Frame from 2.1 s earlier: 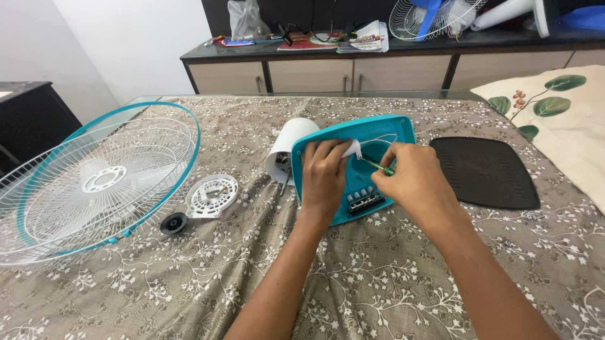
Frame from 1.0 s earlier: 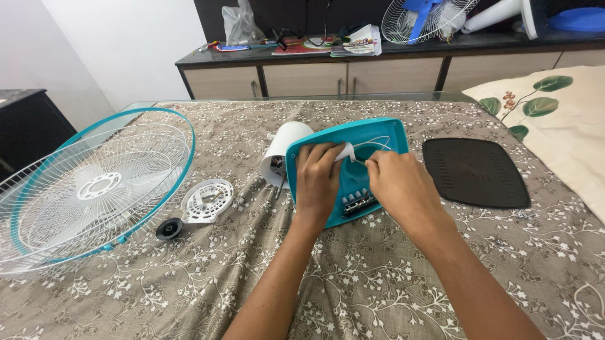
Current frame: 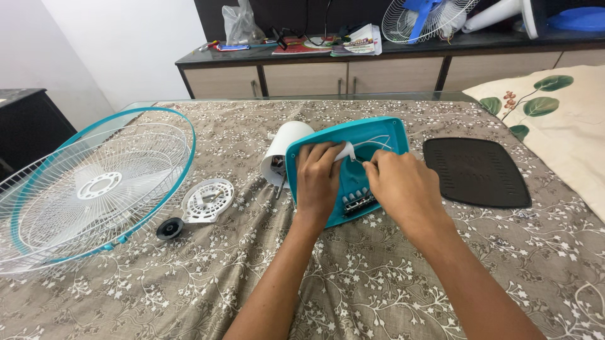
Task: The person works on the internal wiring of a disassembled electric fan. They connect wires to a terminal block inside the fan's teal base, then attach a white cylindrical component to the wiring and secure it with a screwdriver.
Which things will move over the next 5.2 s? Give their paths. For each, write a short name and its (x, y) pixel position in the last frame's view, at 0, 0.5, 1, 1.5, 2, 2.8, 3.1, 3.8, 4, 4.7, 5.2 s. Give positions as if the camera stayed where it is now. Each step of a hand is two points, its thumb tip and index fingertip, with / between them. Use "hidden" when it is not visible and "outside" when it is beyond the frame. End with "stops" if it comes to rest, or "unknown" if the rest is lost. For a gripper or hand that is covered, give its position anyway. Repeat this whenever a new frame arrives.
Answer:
white cylindrical capacitor: (343, 152) (343, 152) (343, 151) (344, 151) (344, 151) (343, 153) (344, 152) (344, 152) (344, 152) (343, 163) (342, 166)
left hand: (341, 158)/(343, 143) (341, 158)/(343, 143) (341, 158)/(343, 143) (341, 158)/(343, 143) (341, 159)/(343, 144) (341, 159)/(342, 143) (342, 160)/(344, 143) (342, 158)/(343, 143) (342, 159)/(343, 142) (351, 168)/(343, 142) (342, 160)/(337, 140)

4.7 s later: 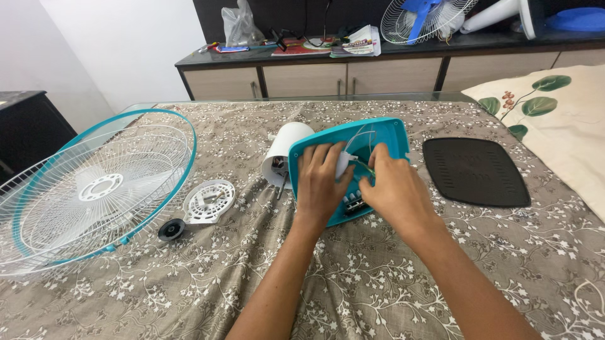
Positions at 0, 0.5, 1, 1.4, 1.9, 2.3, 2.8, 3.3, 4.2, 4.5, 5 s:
left hand: (351, 168)/(343, 142) (343, 160)/(337, 140) (329, 150)/(308, 133) (310, 137)/(304, 142) (326, 140)/(304, 146) (319, 137)/(304, 147) (319, 137)/(303, 147) (319, 138)/(305, 148) (322, 137)/(307, 148) stops

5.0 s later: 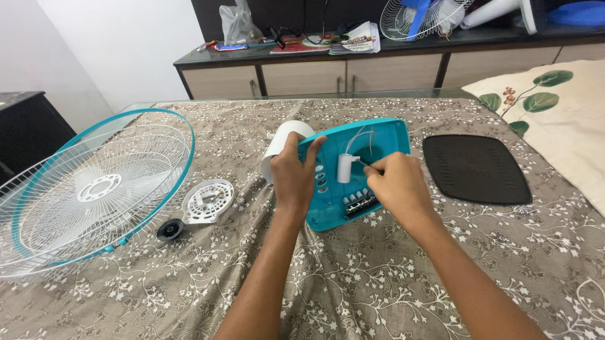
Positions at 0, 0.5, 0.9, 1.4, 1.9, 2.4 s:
white cylindrical capacitor: (344, 168) (344, 168) (346, 165) (347, 165) (347, 151) (346, 144)
left hand: (322, 137)/(308, 148) (322, 136)/(306, 148) (358, 160)/(320, 120) (345, 182)/(329, 118) (341, 164)/(331, 124) (342, 154)/(321, 128)
right hand: (367, 170)/(372, 173) (368, 173)/(372, 175) (367, 172)/(371, 156) (363, 174)/(362, 151) (363, 176)/(364, 154) (365, 172)/(363, 156)

